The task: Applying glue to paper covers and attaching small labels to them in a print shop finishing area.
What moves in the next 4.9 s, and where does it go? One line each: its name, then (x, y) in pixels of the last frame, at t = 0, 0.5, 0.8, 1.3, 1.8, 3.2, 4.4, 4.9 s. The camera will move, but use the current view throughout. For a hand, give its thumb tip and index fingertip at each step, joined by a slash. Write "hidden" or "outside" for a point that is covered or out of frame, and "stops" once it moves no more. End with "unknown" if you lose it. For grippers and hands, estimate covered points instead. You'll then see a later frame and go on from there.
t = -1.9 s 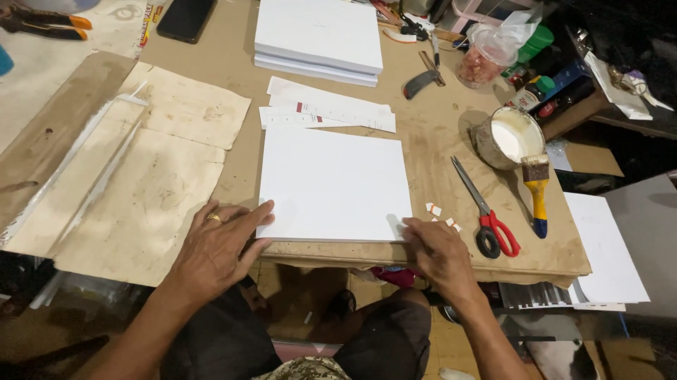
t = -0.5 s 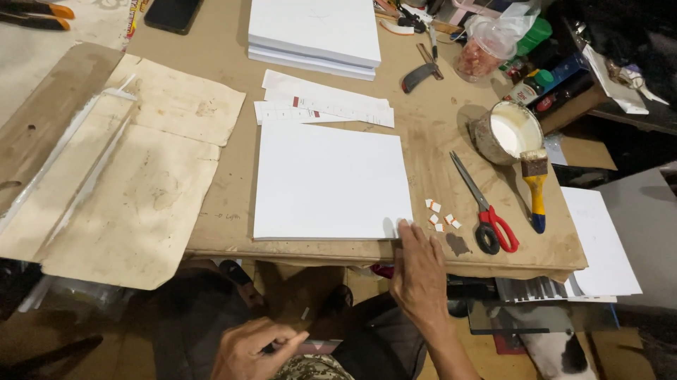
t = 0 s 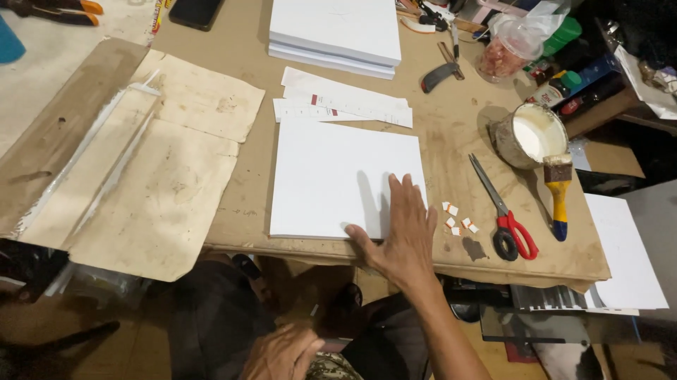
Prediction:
white paper block: (347, 180) (347, 180) (347, 180) (347, 180) (347, 180) (346, 220) (425, 158) (435, 165)
left hand: (317, 336)/(301, 355) (324, 353)/(340, 313) (327, 297)/(331, 280) (377, 281)/(386, 242) (378, 279)/(386, 237) (371, 294)/(383, 290) (416, 196)/(437, 106) (396, 165)/(388, 105)
right hand: (354, 228)/(398, 177) (356, 215)/(397, 167) (360, 212)/(391, 174) (418, 233)/(461, 201) (420, 223)/(465, 190) (423, 295)/(430, 271) (437, 296)/(448, 270) (470, 260)/(473, 203)

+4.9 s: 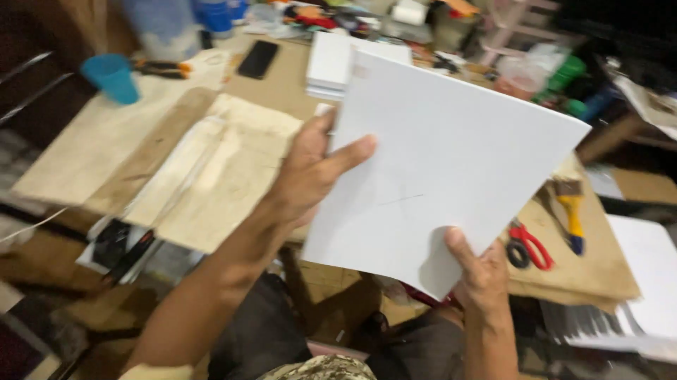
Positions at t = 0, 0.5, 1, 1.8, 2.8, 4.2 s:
white paper block: (428, 169) (423, 188) (377, 222) (376, 284) outside (652, 271)
left hand: (373, 143)/(373, 110) (384, 162)/(387, 137) (407, 272)/(427, 262) (309, 264)/(298, 231) (409, 240)/(404, 212) (346, 218)/(340, 196)
right hand: (450, 235)/(459, 197) (453, 236)/(471, 193) (472, 257)/(433, 233) (427, 314)/(431, 292) outside outside

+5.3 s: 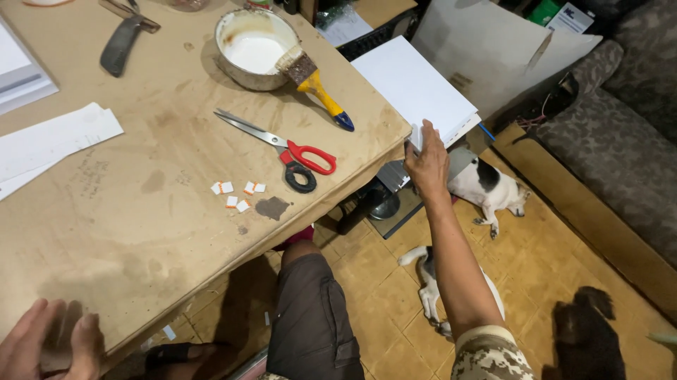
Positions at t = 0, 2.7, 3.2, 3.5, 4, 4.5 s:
white paper block: (11, 51) outside (45, 216) (124, 267) (139, 271) (139, 279)
yellow-handled glue brush: (313, 87) (313, 87) (313, 87) (313, 87) (326, 40) (274, 11)
left hand: (95, 317)/(55, 303) outside outside outside/(96, 355) (83, 378)/(106, 345) outside/(113, 338)
right hand: (409, 145)/(425, 121) (314, 152)/(317, 142) (302, 156)/(302, 142) (308, 100)/(303, 102) (308, 35)/(323, 33) (260, 18)/(281, 15)

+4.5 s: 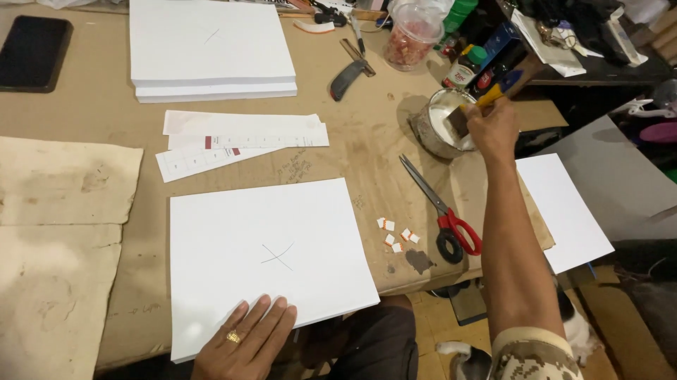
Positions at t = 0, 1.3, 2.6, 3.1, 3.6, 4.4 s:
white paper block: (273, 258) (270, 253) (268, 266) (272, 263) (274, 267) (288, 275)
yellow-handled glue brush: (484, 101) (525, 147) outside outside outside outside
left hand: (276, 342)/(294, 311) (277, 310)/(287, 300) (242, 331)/(250, 310) (228, 337)/(245, 305) (208, 345)/(229, 316) (230, 342)/(243, 324)
right hand: (472, 102)/(486, 105) (524, 145)/(529, 143) outside/(323, 379) outside outside outside

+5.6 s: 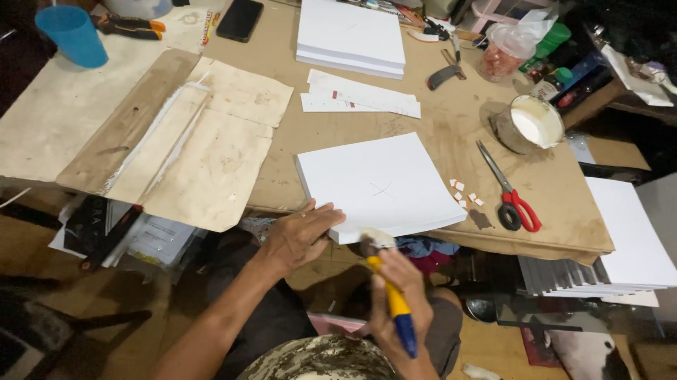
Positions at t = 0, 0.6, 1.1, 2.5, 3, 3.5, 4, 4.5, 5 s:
white paper block: (379, 189) (381, 190) (381, 193) (371, 201) (369, 200) (368, 200) (367, 198) (392, 207) (388, 206)
yellow-handled glue brush: (387, 285) (368, 296) (350, 303) (403, 299) (522, 259) (505, 237) (533, 289) (404, 327) (353, 343)
left hand: (322, 235)/(340, 218) (330, 247)/(342, 219) (329, 242)/(342, 222) (298, 243)/(327, 223) (301, 240)/(323, 219) (302, 238)/(318, 215) (314, 237)/(319, 214) (371, 255)/(386, 244) (365, 255)/(384, 245)
right hand: (379, 281)/(381, 269) (357, 290)/(359, 278) (342, 302)/(342, 290) (395, 293)/(398, 281) (526, 268)/(527, 261) (517, 232)/(512, 237) (550, 291)/(550, 279) outside/(377, 333) outside/(329, 358)

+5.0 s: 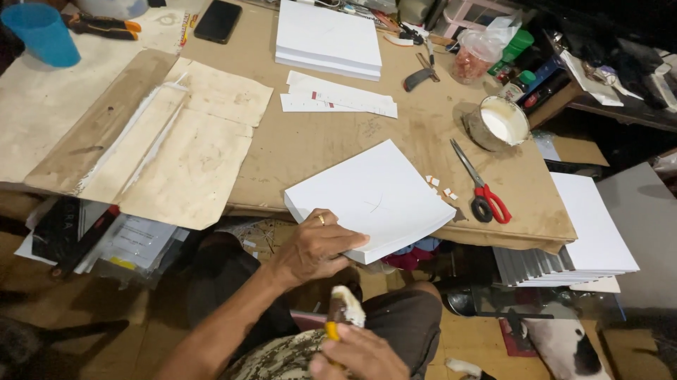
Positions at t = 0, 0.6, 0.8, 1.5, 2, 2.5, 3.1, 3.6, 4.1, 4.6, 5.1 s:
white paper block: (370, 203) (352, 186) (355, 183) stops
yellow-handled glue brush: (337, 334) (561, 201) (536, 164) (530, 161) stops
small white and orange label: (454, 196) (454, 196) (454, 196) (454, 196) (454, 196) (442, 220) (425, 251) (409, 274) (409, 278) (418, 236) (416, 234)
left hand: (349, 250)/(366, 239) (289, 223)/(301, 206) (279, 221)/(300, 196) (270, 212)/(298, 185) (306, 220)/(330, 196) (325, 264)/(350, 243) (425, 253)/(428, 249) (410, 274)/(413, 274) (413, 278)/(413, 273) (382, 286)/(376, 264) (371, 287)/(367, 267)
right hand: (316, 371)/(314, 349) (580, 199)/(563, 200) (546, 168)/(539, 168) (463, 201)/(457, 180) (476, 199)/(474, 180) (456, 207)/(457, 189) (431, 259)/(446, 242) (418, 280)/(426, 261) (417, 280)/(428, 272) (426, 242)/(443, 234) (423, 237)/(437, 232)

